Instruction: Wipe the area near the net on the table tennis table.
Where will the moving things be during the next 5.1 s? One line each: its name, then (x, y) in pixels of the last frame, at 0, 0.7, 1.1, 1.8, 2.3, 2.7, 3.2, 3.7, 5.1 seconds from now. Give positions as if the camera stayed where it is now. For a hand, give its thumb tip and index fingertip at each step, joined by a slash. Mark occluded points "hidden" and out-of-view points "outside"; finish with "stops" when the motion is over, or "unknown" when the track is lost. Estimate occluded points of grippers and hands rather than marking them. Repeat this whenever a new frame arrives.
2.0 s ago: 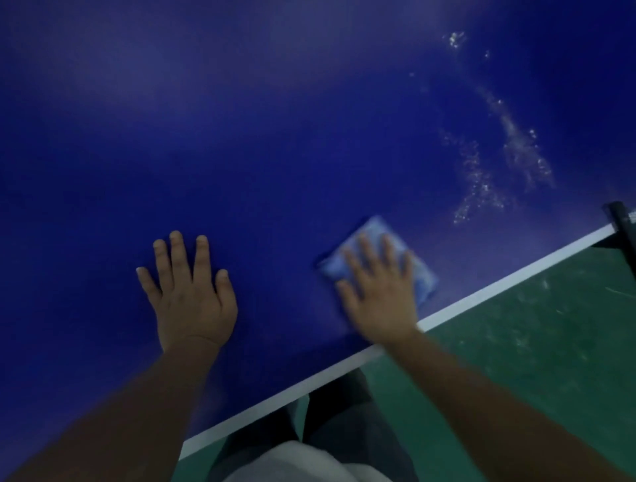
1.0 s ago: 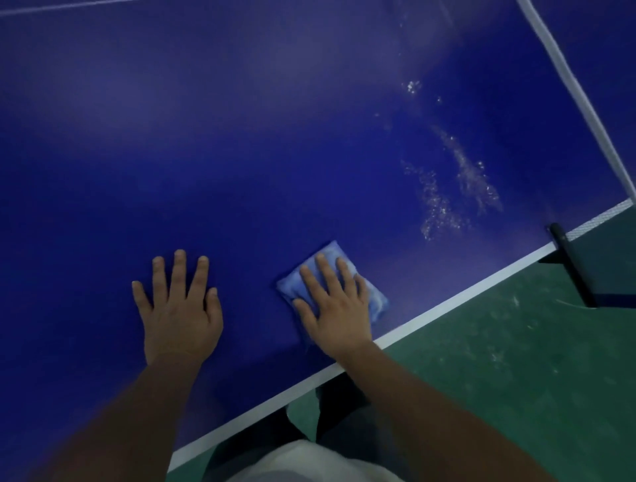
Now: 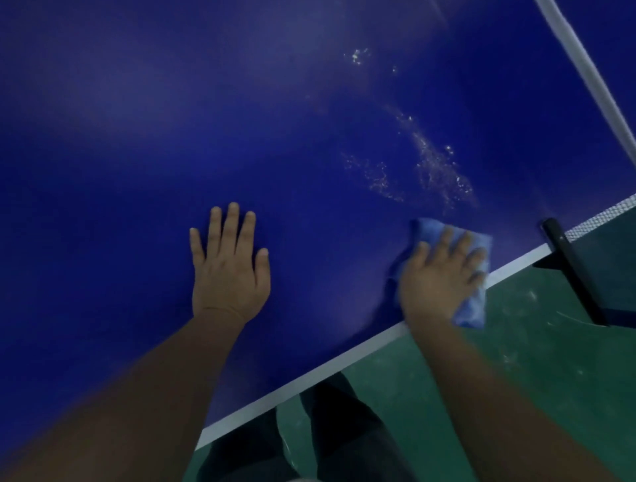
blue cleaning cloth: (449, 270) (312, 209) (276, 96) (447, 252) (382, 256) (337, 268) (361, 242) (321, 167) outside
left hand: (260, 249)/(243, 215) (253, 247)/(226, 213) (255, 250)/(232, 218) (259, 251)/(233, 218) (254, 249)/(231, 215) (257, 248)/(232, 215) (259, 251)/(233, 218) (258, 243)/(236, 220) (265, 81)/(237, 62)
right hand: (430, 246)/(454, 231) (277, 222)/(276, 192) (239, 90)/(252, 63) (422, 229)/(442, 215) (350, 257)/(361, 228) (304, 277)/(312, 244) (326, 245)/(335, 215) (298, 195)/(280, 168) outside

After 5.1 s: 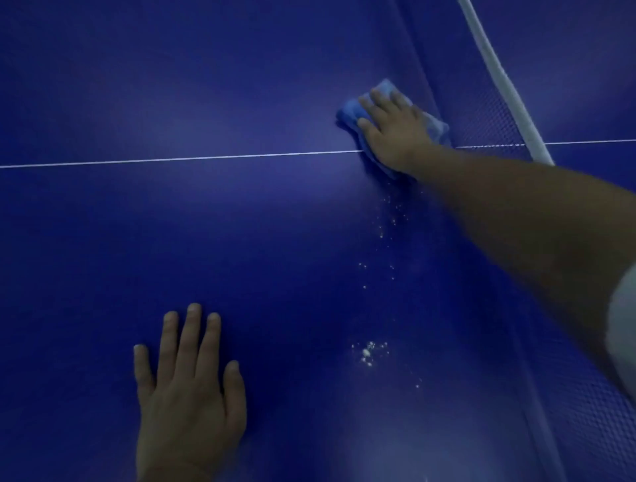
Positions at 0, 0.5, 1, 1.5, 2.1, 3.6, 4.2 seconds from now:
blue cleaning cloth: (392, 126) (417, 158) (386, 146) (467, 262) (410, 179) (465, 338) (395, 365)
right hand: (363, 118)/(366, 95) (394, 141)/(407, 124) (360, 127)/(370, 118) (463, 234)/(470, 225) (391, 156)/(396, 145) (436, 317)/(447, 291) (363, 384)/(348, 343)

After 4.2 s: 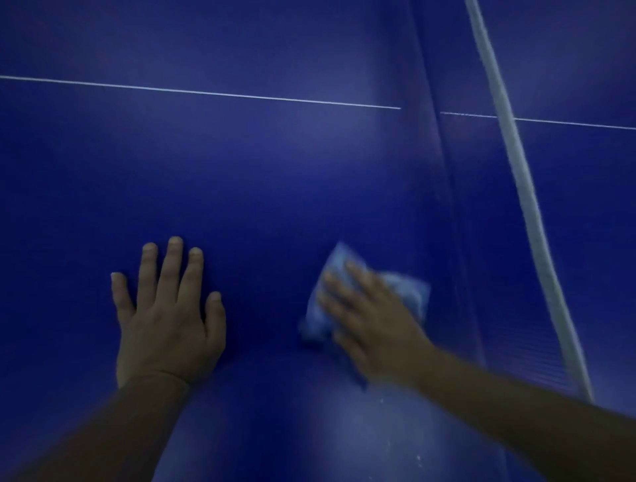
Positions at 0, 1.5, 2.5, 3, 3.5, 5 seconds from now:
blue cleaning cloth: (365, 306) (367, 364) (242, 292) (271, 223) (378, 343) outside
left hand: (213, 290)/(190, 252) (197, 419)/(176, 364) (196, 420)/(170, 365) (189, 419)/(162, 365) (193, 419)/(166, 368) outside
right hand: (335, 321)/(323, 286) (345, 412)/(314, 388) (231, 322)/(197, 300) (239, 237)/(222, 204) (355, 362)/(322, 341) outside

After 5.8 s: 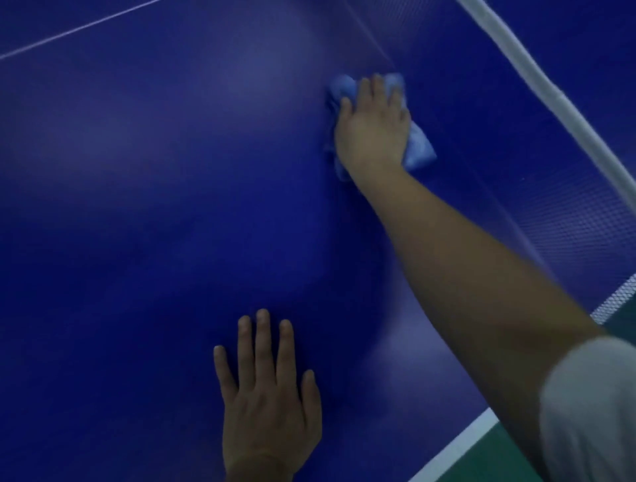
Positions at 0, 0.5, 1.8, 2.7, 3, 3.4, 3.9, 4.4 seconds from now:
blue cleaning cloth: (378, 127) (379, 131) (576, 410) (471, 287) (606, 442) (472, 365) (442, 358) (431, 339)
left hand: (303, 363)/(274, 322) (304, 364)/(275, 323) (303, 369)/(271, 322) (304, 373)/(273, 322) (304, 371)/(273, 323) (303, 364)/(275, 319) (297, 374)/(267, 321) (346, 471)/(292, 446)
right hand: (349, 101)/(370, 83) (354, 107)/(370, 88) (592, 395)/(589, 382) (455, 284)/(459, 251) (627, 421)/(602, 394) (458, 358)/(450, 333) (420, 357)/(410, 319) (418, 349)/(389, 322)

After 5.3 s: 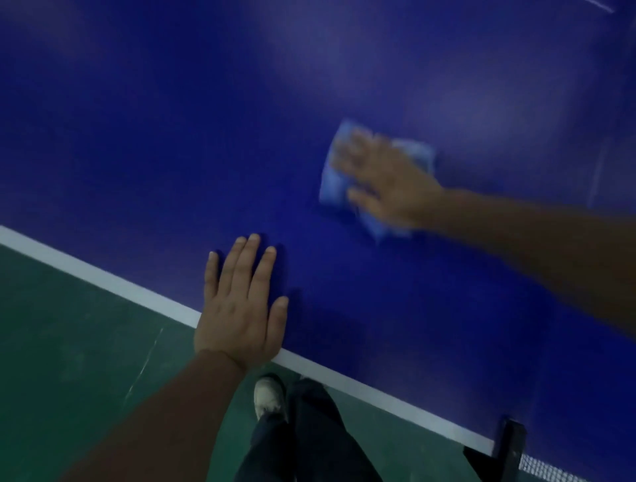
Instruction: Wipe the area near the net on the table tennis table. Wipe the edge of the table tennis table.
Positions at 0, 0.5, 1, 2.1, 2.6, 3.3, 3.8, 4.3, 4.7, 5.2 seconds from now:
blue cleaning cloth: (377, 179) (400, 295) (440, 400) (470, 476) (457, 412) outside outside outside outside (418, 478)
left hand: (279, 290)/(264, 247) (278, 295)/(267, 253) (350, 393)/(350, 340) (346, 433)/(349, 377) (317, 430)/(317, 373) outside outside outside outside outside/(381, 424)
right hand: (348, 187)/(334, 152) (368, 298)/(357, 267) (418, 375)/(433, 347) (474, 469)/(495, 431) (442, 390)/(457, 369) outside/(295, 452) outside outside outside (337, 368)/(313, 326)

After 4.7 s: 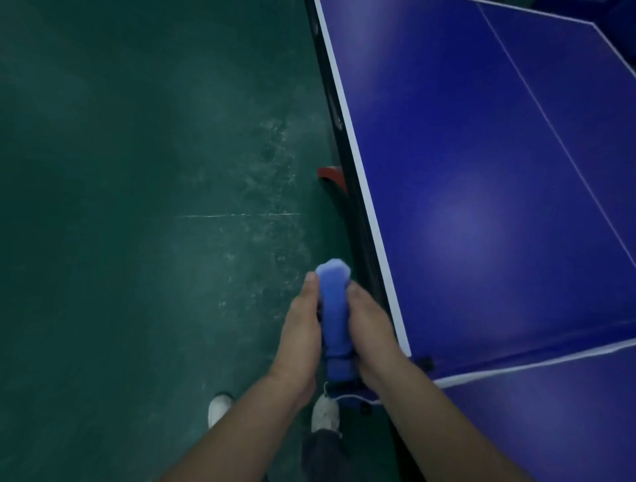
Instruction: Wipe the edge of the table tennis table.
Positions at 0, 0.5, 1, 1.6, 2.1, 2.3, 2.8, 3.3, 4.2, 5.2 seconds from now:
blue cleaning cloth: (336, 318) (355, 326) (378, 317) (384, 317) (373, 280) (373, 282) (379, 308) (372, 266) (370, 228) (359, 212)
left hand: (322, 284)/(344, 299) (348, 287)/(357, 301) (379, 289)/(363, 293) (387, 293)/(365, 278) (377, 269)/(359, 252) (387, 282)/(369, 256) (395, 298)/(369, 279) (384, 256)/(357, 238) (372, 213)/(352, 201) (370, 204)/(349, 197)
right hand: (333, 286)/(318, 299) (390, 233)/(393, 218) (394, 228)/(395, 208) (380, 211)/(385, 198) (372, 191)/(374, 174) (372, 190)/(375, 173) (372, 191)/(376, 175) (373, 190)/(377, 173) (378, 189)/(376, 174) (370, 152)/(371, 139)

